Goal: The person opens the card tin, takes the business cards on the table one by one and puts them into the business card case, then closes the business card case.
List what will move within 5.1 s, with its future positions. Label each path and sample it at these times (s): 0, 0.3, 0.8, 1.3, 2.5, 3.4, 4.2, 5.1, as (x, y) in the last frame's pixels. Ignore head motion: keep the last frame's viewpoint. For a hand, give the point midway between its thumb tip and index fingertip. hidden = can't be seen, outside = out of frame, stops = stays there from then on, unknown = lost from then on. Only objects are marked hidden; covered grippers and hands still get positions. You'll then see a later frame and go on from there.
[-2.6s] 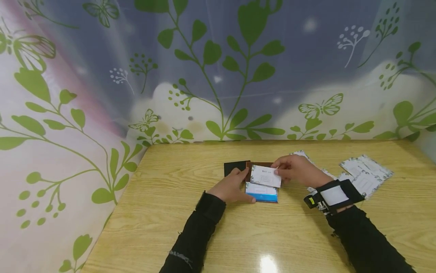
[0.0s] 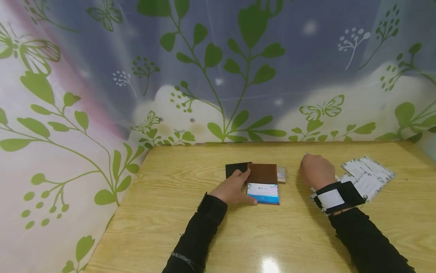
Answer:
floral business card: hidden (292, 155) (265, 177) (263, 187) (263, 190) (263, 190) (263, 190) hidden
floral business card: hidden hidden (326, 176) (326, 176) (306, 180) (306, 175) (306, 166) (264, 188)
right hand: (301, 165) (300, 146) (273, 171) (269, 181) (306, 180) (306, 177) (303, 163) (267, 180)

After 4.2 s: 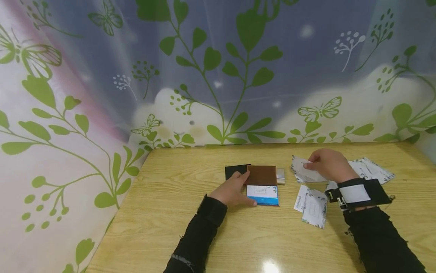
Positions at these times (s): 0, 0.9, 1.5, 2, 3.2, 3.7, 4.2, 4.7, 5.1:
floral business card: (305, 168) (263, 190) (262, 192) (262, 192) (262, 192) (262, 192) (262, 192) hidden hidden
floral business card: hidden (313, 175) (313, 175) (303, 178) (306, 187) (279, 175) (268, 181) (261, 190) (261, 188)
right hand: (302, 165) (266, 181) (266, 181) (294, 183) (302, 175) (282, 166) (271, 173) (265, 183) (265, 181)

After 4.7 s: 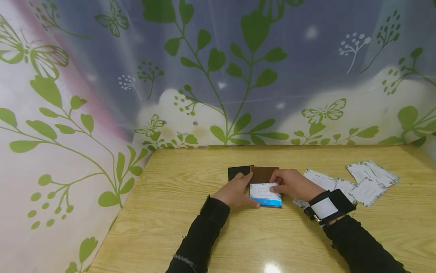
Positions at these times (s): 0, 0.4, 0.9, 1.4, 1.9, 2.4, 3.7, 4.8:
floral business card: (320, 180) (320, 180) (320, 180) (309, 177) (310, 176) (297, 159) (261, 193) (261, 193)
floral business card: (302, 203) (302, 203) (302, 203) (302, 203) (302, 203) (302, 203) hidden (314, 182)
right hand: (268, 185) (268, 183) (267, 184) (303, 176) (309, 177) (299, 154) unknown

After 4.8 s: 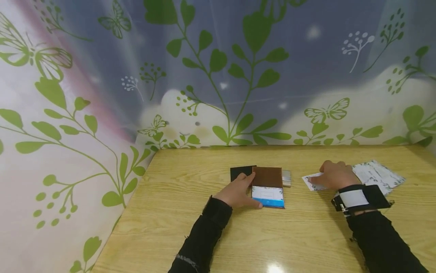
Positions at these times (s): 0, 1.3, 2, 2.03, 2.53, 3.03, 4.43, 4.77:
floral business card: (315, 182) (317, 184) (274, 189) (274, 189) (267, 190) (265, 193) stops
right hand: (312, 176) (313, 178) (273, 179) (272, 179) (266, 182) (265, 190) (309, 174) (310, 179)

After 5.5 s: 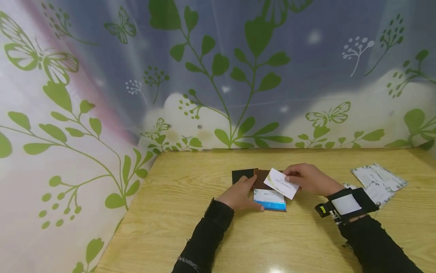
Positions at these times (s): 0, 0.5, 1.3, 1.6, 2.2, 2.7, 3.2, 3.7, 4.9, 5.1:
orange card case with brown lining: (269, 190) (270, 190) (269, 189) (270, 189) (270, 190) (270, 190) (271, 191) (273, 192) (272, 197) (271, 199)
white business card with gold curve: (281, 184) (270, 190) (267, 195) (268, 194) (268, 195) (268, 196) (269, 197) (270, 192) (273, 171) (272, 174)
right hand: (281, 175) (270, 182) (268, 192) (270, 190) (270, 189) (269, 193) (271, 193) (273, 185) (277, 169) (278, 173)

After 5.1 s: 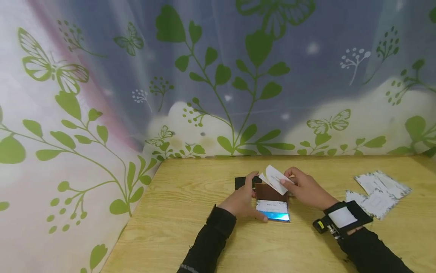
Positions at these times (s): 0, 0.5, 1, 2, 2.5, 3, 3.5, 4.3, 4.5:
orange card case with brown lining: (272, 202) (270, 208) (255, 219) (218, 204) stops
black card case: (245, 182) (245, 182) (245, 182) (250, 183) (257, 202) (275, 231) (270, 232) (265, 230) (263, 231)
white business card with gold curve: (275, 180) (276, 216) (298, 214) (309, 219) (310, 220) (317, 217) stops
left hand: (262, 192) (267, 208) (251, 217) (243, 184) (248, 202) (266, 227) stops
right hand: (280, 179) (281, 212) (303, 210) (315, 225) (314, 226) (276, 227) (274, 232) stops

